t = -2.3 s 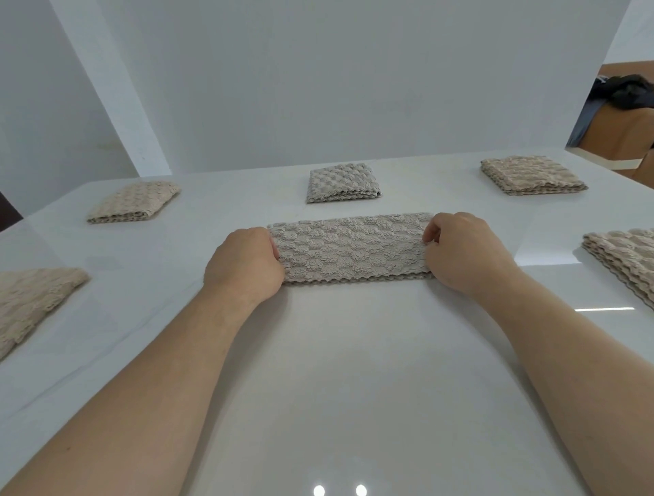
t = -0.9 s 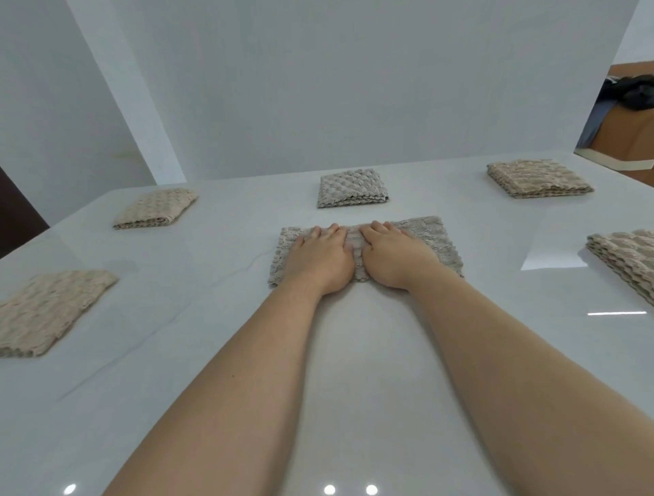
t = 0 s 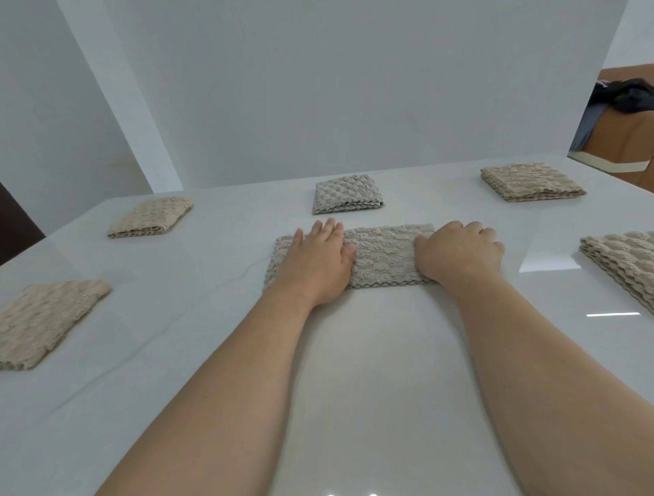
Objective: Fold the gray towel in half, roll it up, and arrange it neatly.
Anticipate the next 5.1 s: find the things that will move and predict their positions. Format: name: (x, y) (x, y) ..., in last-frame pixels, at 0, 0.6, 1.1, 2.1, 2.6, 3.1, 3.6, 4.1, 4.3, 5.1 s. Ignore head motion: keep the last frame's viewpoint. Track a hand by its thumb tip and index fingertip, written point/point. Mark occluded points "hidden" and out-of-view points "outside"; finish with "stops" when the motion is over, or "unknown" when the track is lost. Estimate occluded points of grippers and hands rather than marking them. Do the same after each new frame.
gray textured towel: (370, 256) (383, 260) (335, 274) (341, 270) (343, 271) (329, 263) (324, 259) (352, 232) (349, 233) (362, 277)
left hand: (350, 242)/(338, 218) (381, 262)/(367, 238) (313, 217)/(323, 225) (303, 248)/(308, 235) (313, 239)/(310, 244) (300, 193)/(304, 194) (298, 189)/(292, 179) (320, 186)/(314, 208) (308, 185)/(306, 209) (321, 240)/(312, 247)
right hand: (427, 235)/(458, 235) (425, 190)/(436, 169) (354, 238)/(344, 198) (372, 234)/(373, 231) (371, 242)/(371, 228) (347, 221)/(348, 237) (346, 209)/(358, 248) (372, 180)/(388, 173) (373, 184)/(365, 204) (388, 237)/(392, 229)

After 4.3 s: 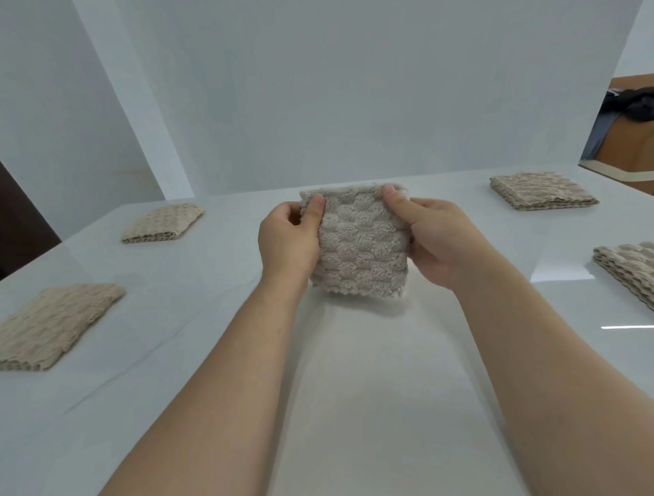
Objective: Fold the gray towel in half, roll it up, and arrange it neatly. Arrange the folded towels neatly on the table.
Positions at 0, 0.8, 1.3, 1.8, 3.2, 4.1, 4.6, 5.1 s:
gray textured towel: (359, 240) (371, 285) (371, 296) (373, 293) (368, 281) (369, 286) (369, 293) (369, 293)
left hand: (318, 193)/(316, 216) (330, 247)/(321, 254) (329, 262)/(316, 260) (361, 258)/(354, 244) (336, 284)/(323, 301) (357, 314)/(352, 259) (319, 335)/(349, 257) (553, 296)/(521, 227)
right hand: (383, 192)/(375, 211) (398, 244)/(401, 237) (396, 250)/(420, 253) (382, 262)/(378, 246) (419, 273)/(429, 282) (379, 302)/(384, 252) (410, 336)/(390, 254) (613, 294)/(565, 221)

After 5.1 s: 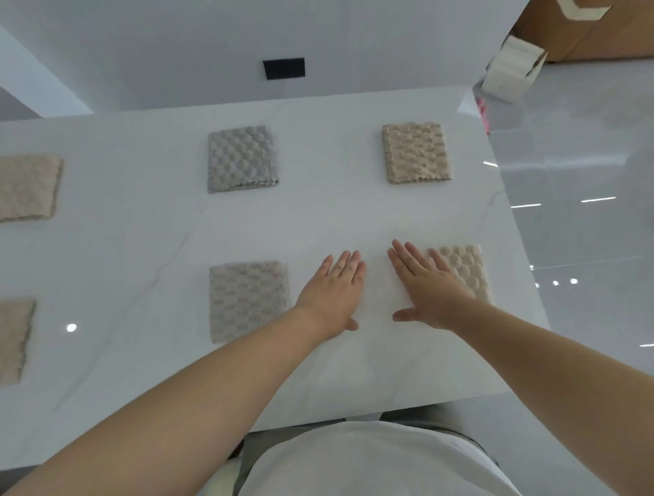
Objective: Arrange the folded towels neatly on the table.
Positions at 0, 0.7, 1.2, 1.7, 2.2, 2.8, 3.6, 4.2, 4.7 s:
left hand: (357, 316)/(360, 254) (456, 305)/(444, 248) (449, 315)/(441, 254) (467, 300)/(448, 247) (471, 269)/(433, 221) (431, 162)/(414, 121) (415, 152)/(404, 131) (409, 145)/(389, 121) (299, 191)/(273, 162)
right hand: (390, 313)/(393, 246) (470, 304)/(457, 244) (476, 308)/(461, 247) (474, 294)/(464, 254) (482, 262)/(474, 227) (432, 173)/(425, 125) (423, 151)/(418, 129) (438, 147)/(435, 121) (363, 174)/(357, 146)

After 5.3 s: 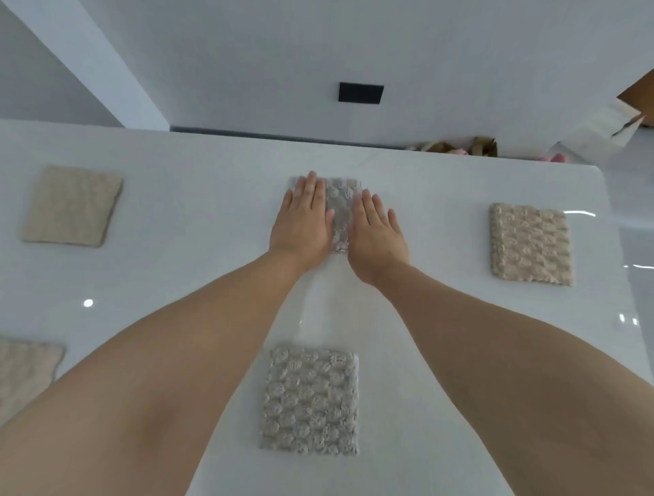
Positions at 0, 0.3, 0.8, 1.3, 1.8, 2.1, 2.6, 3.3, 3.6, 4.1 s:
left hand: (327, 208)/(315, 179) (321, 203)/(313, 180) (317, 208)/(306, 179) (314, 206)/(308, 179) (303, 210)/(291, 181) (248, 294)/(233, 261) (92, 375)/(83, 332) outside/(3, 341) outside/(6, 339) outside
right hand: (356, 225)/(363, 194) (339, 206)/(348, 182) (339, 206)/(350, 182) (330, 207)/(337, 183) (331, 217)/(338, 190) (311, 289)/(320, 257) (181, 379)/(191, 333) outside/(23, 352) (8, 391)/(42, 351) outside/(21, 351)

